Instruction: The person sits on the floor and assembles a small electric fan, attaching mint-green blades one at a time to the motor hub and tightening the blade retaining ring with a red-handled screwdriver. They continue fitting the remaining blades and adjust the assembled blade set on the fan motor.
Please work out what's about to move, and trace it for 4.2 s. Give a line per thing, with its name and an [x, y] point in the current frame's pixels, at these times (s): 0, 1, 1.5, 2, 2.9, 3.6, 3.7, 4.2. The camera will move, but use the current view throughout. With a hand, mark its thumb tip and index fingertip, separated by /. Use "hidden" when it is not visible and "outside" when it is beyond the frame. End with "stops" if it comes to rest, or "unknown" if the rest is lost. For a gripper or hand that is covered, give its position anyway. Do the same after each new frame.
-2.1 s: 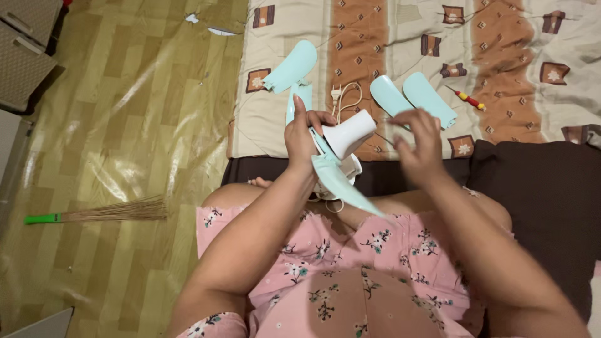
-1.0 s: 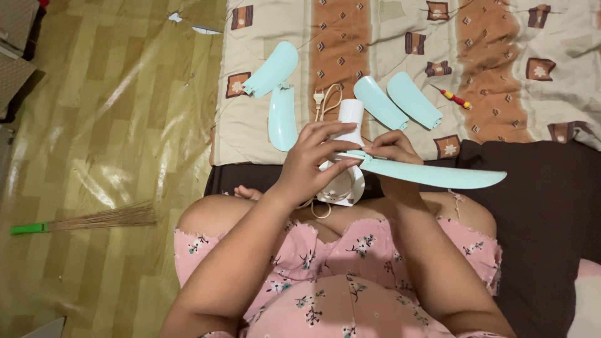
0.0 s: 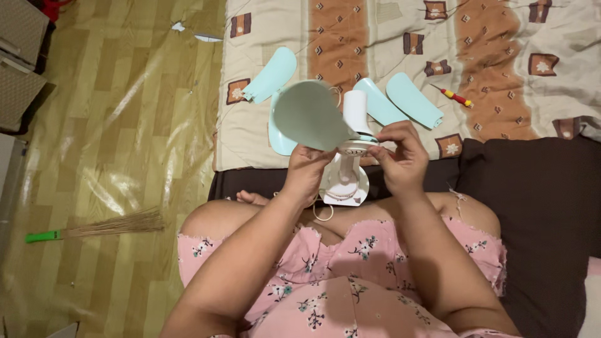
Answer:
mint-green fan blade: [310, 115] [251, 149] [247, 157] [249, 156] [247, 157] [246, 157] [246, 157] [250, 162]
mint-green fan blade: [379, 103] [379, 103] [379, 103] [375, 101] [444, 122] [441, 181] [438, 184] [411, 196]
left hand: [334, 152]/[330, 136] [337, 159]/[341, 145] [336, 162]/[326, 160] [342, 168]/[330, 161] [340, 164]/[336, 158] [342, 166]/[336, 159] [340, 166]/[336, 160] [338, 167]/[340, 162]
right hand: [369, 148]/[379, 138] [352, 164]/[361, 151] [390, 126]/[396, 117] [383, 131]/[396, 111] [411, 139]/[422, 132] [406, 168]/[402, 167] [402, 174]/[402, 169] [381, 196]/[391, 185]

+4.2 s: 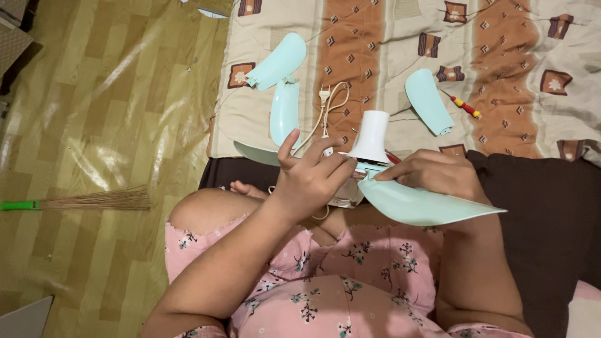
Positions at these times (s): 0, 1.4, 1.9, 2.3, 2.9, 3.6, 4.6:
mint-green fan blade: [258, 154] [263, 163] [265, 161] [262, 155] [265, 155] [263, 156] [259, 119]
mint-green fan blade: [424, 205] [420, 229] [425, 176] [394, 238] [409, 227] [412, 207] [346, 166]
right hand: [394, 202]/[406, 192] [394, 206]/[400, 194] [388, 183]/[401, 177] [383, 198]/[393, 197] [385, 200]/[392, 190] [383, 183]/[386, 163] [369, 179]/[378, 168]

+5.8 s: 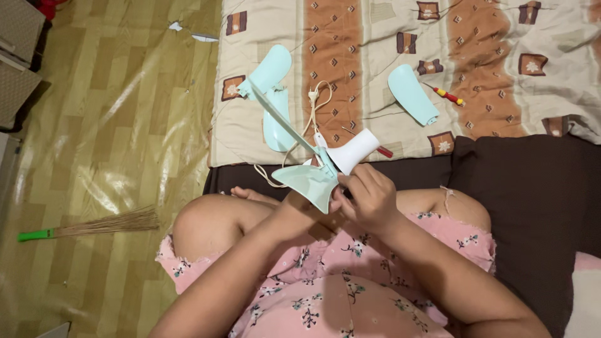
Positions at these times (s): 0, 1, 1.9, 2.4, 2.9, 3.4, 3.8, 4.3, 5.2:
white fan motor with base: [347, 155] [349, 163] [328, 168] [336, 182] [332, 181] [334, 183] [339, 178] [338, 177] [332, 176]
mint-green fan blade: [285, 120] [308, 94] [269, 132] stops
mint-green fan blade: [308, 182] [279, 206] [256, 188] [255, 215] [263, 201] [249, 169] [277, 171] [303, 102] [305, 107]
left hand: [338, 203]/[338, 191] [326, 189]/[319, 146] [310, 172]/[311, 138] [320, 189]/[325, 149] [315, 184]/[322, 151] [307, 171]/[326, 153] [290, 167]/[295, 156] [302, 138]/[290, 141] [328, 193]/[329, 138]
right hand: [337, 188]/[344, 178] [326, 200]/[329, 183] [345, 175]/[336, 132] [354, 186]/[350, 149] [341, 189]/[339, 151] [338, 191]/[336, 160] [349, 186]/[351, 154] [349, 184]/[347, 157] [336, 191]/[339, 158]

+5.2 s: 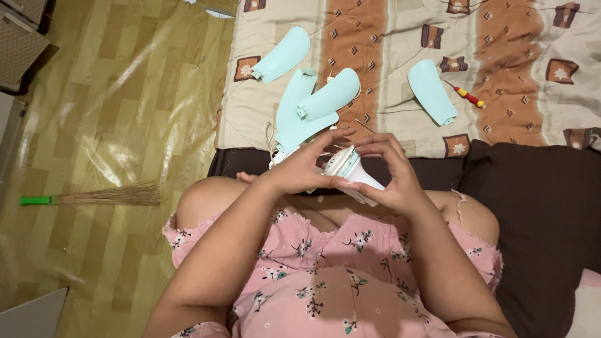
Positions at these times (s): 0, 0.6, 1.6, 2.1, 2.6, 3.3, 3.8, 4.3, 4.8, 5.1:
white fan motor with base: [350, 170] [357, 174] [356, 166] [355, 167] [358, 164] [358, 161] stops
red-handled screwdriver: [364, 126] [364, 126] [364, 126] [364, 126] [364, 126] [383, 140] [393, 114] [411, 155] [406, 160] [406, 162]
left hand: [346, 187]/[351, 131] [354, 204]/[360, 138] [351, 195]/[357, 130] [352, 198]/[360, 133] [349, 185]/[355, 126] [352, 170]/[348, 118] [349, 163]/[345, 114] stops
right hand: [353, 185]/[360, 152] [367, 188]/[366, 163] [351, 181]/[361, 145] [350, 182]/[362, 148] [342, 175]/[358, 140] [384, 137]/[396, 130] [403, 118]/[403, 123] [417, 164]/[417, 155] [410, 167]/[412, 160] [411, 168]/[414, 161]

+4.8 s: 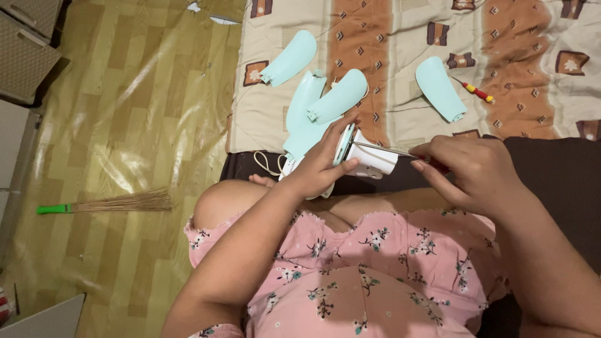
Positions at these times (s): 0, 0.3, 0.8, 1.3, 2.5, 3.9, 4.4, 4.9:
white fan motor with base: [365, 156] [366, 156] [367, 156] [372, 163] [370, 163] [373, 163] stops
red-handled screwdriver: [411, 156] [412, 157] [421, 155] [454, 143] [389, 130] [388, 134] [392, 128] [399, 111]
left hand: [358, 162]/[354, 114] [358, 161]/[354, 114] [360, 164]/[355, 116] [368, 174]/[365, 124] [372, 177]/[367, 123] [373, 178]/[370, 124] stops
right hand: [416, 164]/[418, 156] [418, 164]/[420, 157] [426, 162]/[426, 154] [453, 151]/[454, 140] [389, 128]/[388, 129] [382, 138]/[382, 134] [391, 126]/[390, 128] [404, 96]/[400, 110]

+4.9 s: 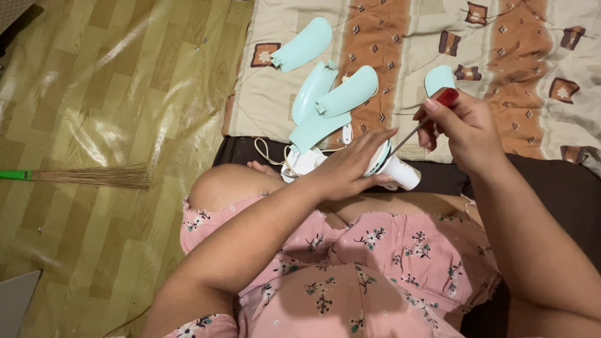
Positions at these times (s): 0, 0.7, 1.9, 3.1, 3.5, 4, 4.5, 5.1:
white fan motor with base: [392, 166] [391, 171] [390, 161] [388, 160] [384, 158] [387, 157] [379, 155] [382, 157]
red-handled screwdriver: [425, 117] [423, 121] [432, 160] [415, 131] [411, 153] [436, 155] [405, 156] [411, 143]
left hand: [390, 180]/[393, 128] [390, 188]/[397, 134] [386, 193]/[393, 124] [384, 197]/[396, 124] [386, 192]/[398, 123] [380, 192]/[392, 119] [380, 193]/[394, 121] [385, 193]/[396, 123]
right hand: [432, 104]/[424, 117] [433, 103]/[423, 117] [432, 160]/[429, 155] [418, 124]/[408, 132] [414, 155]/[406, 151] [448, 153]/[438, 149] [392, 162]/[396, 155] [405, 144]/[402, 147]

